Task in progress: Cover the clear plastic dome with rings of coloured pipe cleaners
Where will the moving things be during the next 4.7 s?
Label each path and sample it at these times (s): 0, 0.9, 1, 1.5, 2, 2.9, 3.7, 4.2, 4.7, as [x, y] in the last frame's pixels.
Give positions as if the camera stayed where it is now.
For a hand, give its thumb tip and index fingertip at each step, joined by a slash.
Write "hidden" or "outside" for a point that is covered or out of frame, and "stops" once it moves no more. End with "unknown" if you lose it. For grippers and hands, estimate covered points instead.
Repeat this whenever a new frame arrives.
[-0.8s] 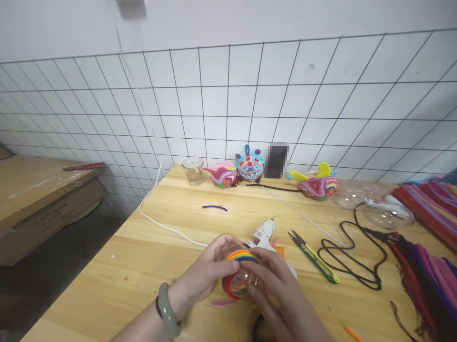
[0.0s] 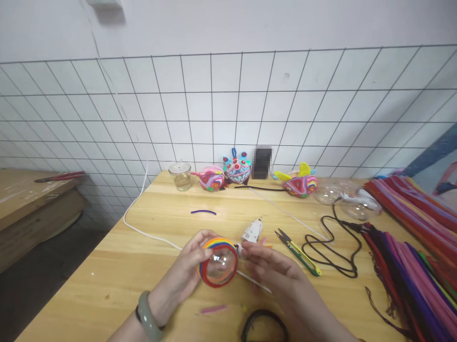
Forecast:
clear plastic dome with rainbow rings: [218, 262] [192, 231] [192, 230] [190, 229] [190, 228] [186, 228] [189, 231] [190, 231] [194, 233]
white hot glue gun: [252, 236] [252, 236] [252, 236] [252, 236] [252, 236] [254, 250] [251, 217] [247, 217] [247, 217]
bent pink pipe cleaner: hidden [255, 273] [255, 273] [255, 273] [255, 273] [255, 273] [255, 273] [252, 267] [249, 263]
left hand: [217, 250]/[216, 239] [182, 223]/[188, 213] [181, 222]/[188, 213] [179, 223]/[185, 214] [178, 221]/[187, 207] [177, 222]/[179, 209] [183, 223]/[182, 219] [183, 222]/[183, 217] [186, 224]/[187, 215]
right hand: [253, 265]/[247, 253] [290, 234]/[300, 254] [294, 229]/[301, 251] [292, 230]/[298, 239] [288, 235]/[296, 245] [262, 268]/[269, 272] [255, 236]/[259, 233] [250, 248]/[249, 253] [250, 245]/[250, 252]

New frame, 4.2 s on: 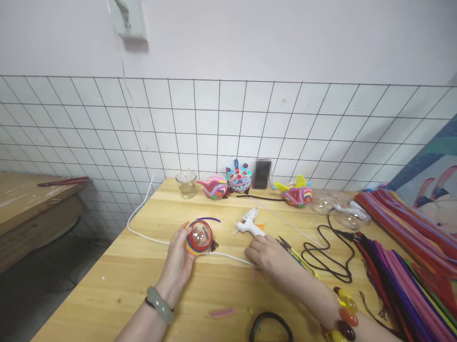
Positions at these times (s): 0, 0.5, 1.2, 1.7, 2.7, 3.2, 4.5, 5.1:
clear plastic dome with rainbow rings: [199, 237] [205, 238] [199, 233] [191, 230] [196, 232] [198, 232] [198, 232] [203, 235]
bent pink pipe cleaner: [259, 270] [255, 267] [254, 243] [276, 285] stops
left hand: [193, 228]/[193, 223] [198, 229]/[197, 221] [189, 225]/[194, 219] [179, 223]/[187, 214] [187, 225]/[192, 214] [189, 226]/[193, 214] [188, 225]/[193, 213] [192, 228]/[200, 218]
right hand: [254, 254]/[253, 259] [254, 251]/[254, 258] [257, 247]/[253, 250] [322, 305]/[313, 306] [371, 266]/[371, 263] [376, 274]/[376, 271] [399, 278]/[399, 276] [411, 269]/[396, 271]

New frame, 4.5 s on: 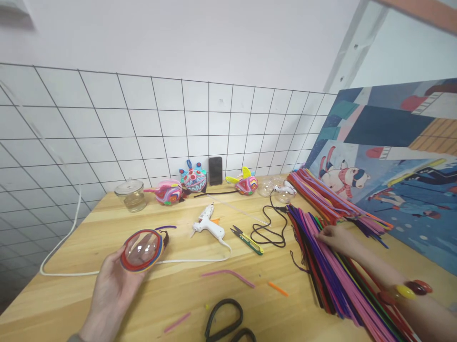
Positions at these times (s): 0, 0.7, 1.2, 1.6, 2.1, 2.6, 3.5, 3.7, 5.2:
clear plastic dome with rainbow rings: [143, 250] [149, 252] [152, 254] [157, 263] [165, 267] [151, 254] [173, 258] [174, 257] [155, 251]
white hot glue gun: [208, 223] [208, 223] [208, 223] [208, 223] [208, 223] [208, 223] [208, 223] [208, 223] [216, 205]
long pink pipe cleaner: hidden [319, 233] [269, 228] [202, 238] [204, 246] [189, 302] [186, 307] stops
left hand: [129, 246]/[135, 230] [134, 248]/[143, 233] [143, 247]/[151, 239] [152, 253]/[154, 242] [160, 261]/[164, 245] [138, 248]/[147, 239] [159, 252]/[163, 240] [164, 256]/[163, 241] [164, 253]/[148, 233]
right hand: [313, 232]/[314, 230] [314, 224]/[308, 229] [257, 221]/[258, 220] [194, 237]/[198, 251] [196, 249]/[200, 263] [192, 294]/[190, 311] [184, 273]/[178, 243] [186, 273]/[178, 242] [218, 216]/[212, 205]

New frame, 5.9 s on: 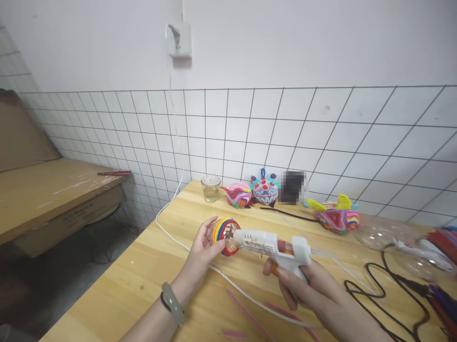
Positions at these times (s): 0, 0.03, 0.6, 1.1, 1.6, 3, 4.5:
right hand: [275, 265]/[272, 282] [275, 266]/[273, 284] [276, 267]/[274, 282] [278, 267]/[271, 280] [278, 269]/[275, 284] [278, 267]/[288, 290] [282, 260]/[301, 295]

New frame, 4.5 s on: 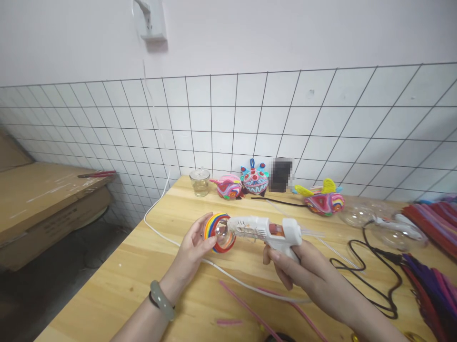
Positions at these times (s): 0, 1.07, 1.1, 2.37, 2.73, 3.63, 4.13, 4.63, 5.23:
clear plastic dome with rainbow rings: [220, 233] [220, 232] [220, 232] [213, 227] [210, 224] [220, 231] [227, 242] [250, 278] [257, 290]
white hot glue gun: [266, 233] [268, 232] [267, 232] [278, 221] [273, 228] [266, 239] stops
long pink pipe cleaner: [255, 315] [255, 315] [255, 315] [255, 315] [255, 315] [255, 315] [271, 299] [303, 293] [311, 294]
left hand: [217, 234]/[214, 214] [217, 235]/[214, 214] [217, 235]/[214, 214] [213, 230]/[204, 213] [211, 229]/[200, 213] [221, 238]/[210, 217] [229, 250]/[224, 223] [247, 281]/[251, 248] [250, 283]/[259, 260]
right hand: [268, 248]/[287, 280] [269, 249]/[287, 281] [269, 249]/[287, 280] [276, 234]/[266, 240] unknown

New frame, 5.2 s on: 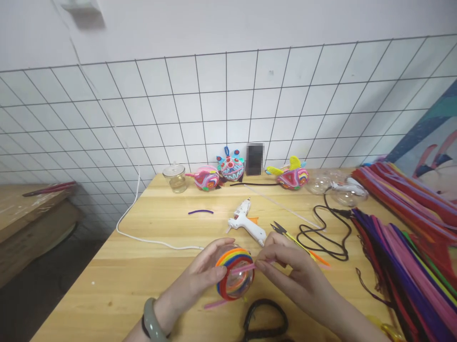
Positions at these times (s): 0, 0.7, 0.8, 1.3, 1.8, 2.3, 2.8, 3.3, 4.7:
clear plastic dome with rainbow rings: [234, 271] [235, 275] [235, 274] [232, 270] [231, 267] [231, 266] [231, 265] [231, 264] [231, 261]
long pink pipe cleaner: [275, 263] [278, 263] [278, 262] [274, 268] [273, 268] [272, 266] [270, 266] [269, 267] [269, 271]
left hand: [225, 267]/[235, 243] [234, 278]/[242, 248] [237, 280]/[243, 249] [235, 279]/[238, 247] [232, 276]/[235, 243] [233, 276]/[235, 243] [231, 277]/[233, 242] [233, 274]/[232, 239] [231, 278]/[229, 238]
right hand: [258, 260]/[258, 276] [256, 262]/[256, 275] [256, 262]/[255, 275] [254, 262]/[253, 273] [250, 260]/[251, 271] [248, 259]/[249, 272] [245, 257]/[249, 269] [246, 256]/[253, 267] [244, 255]/[240, 250]

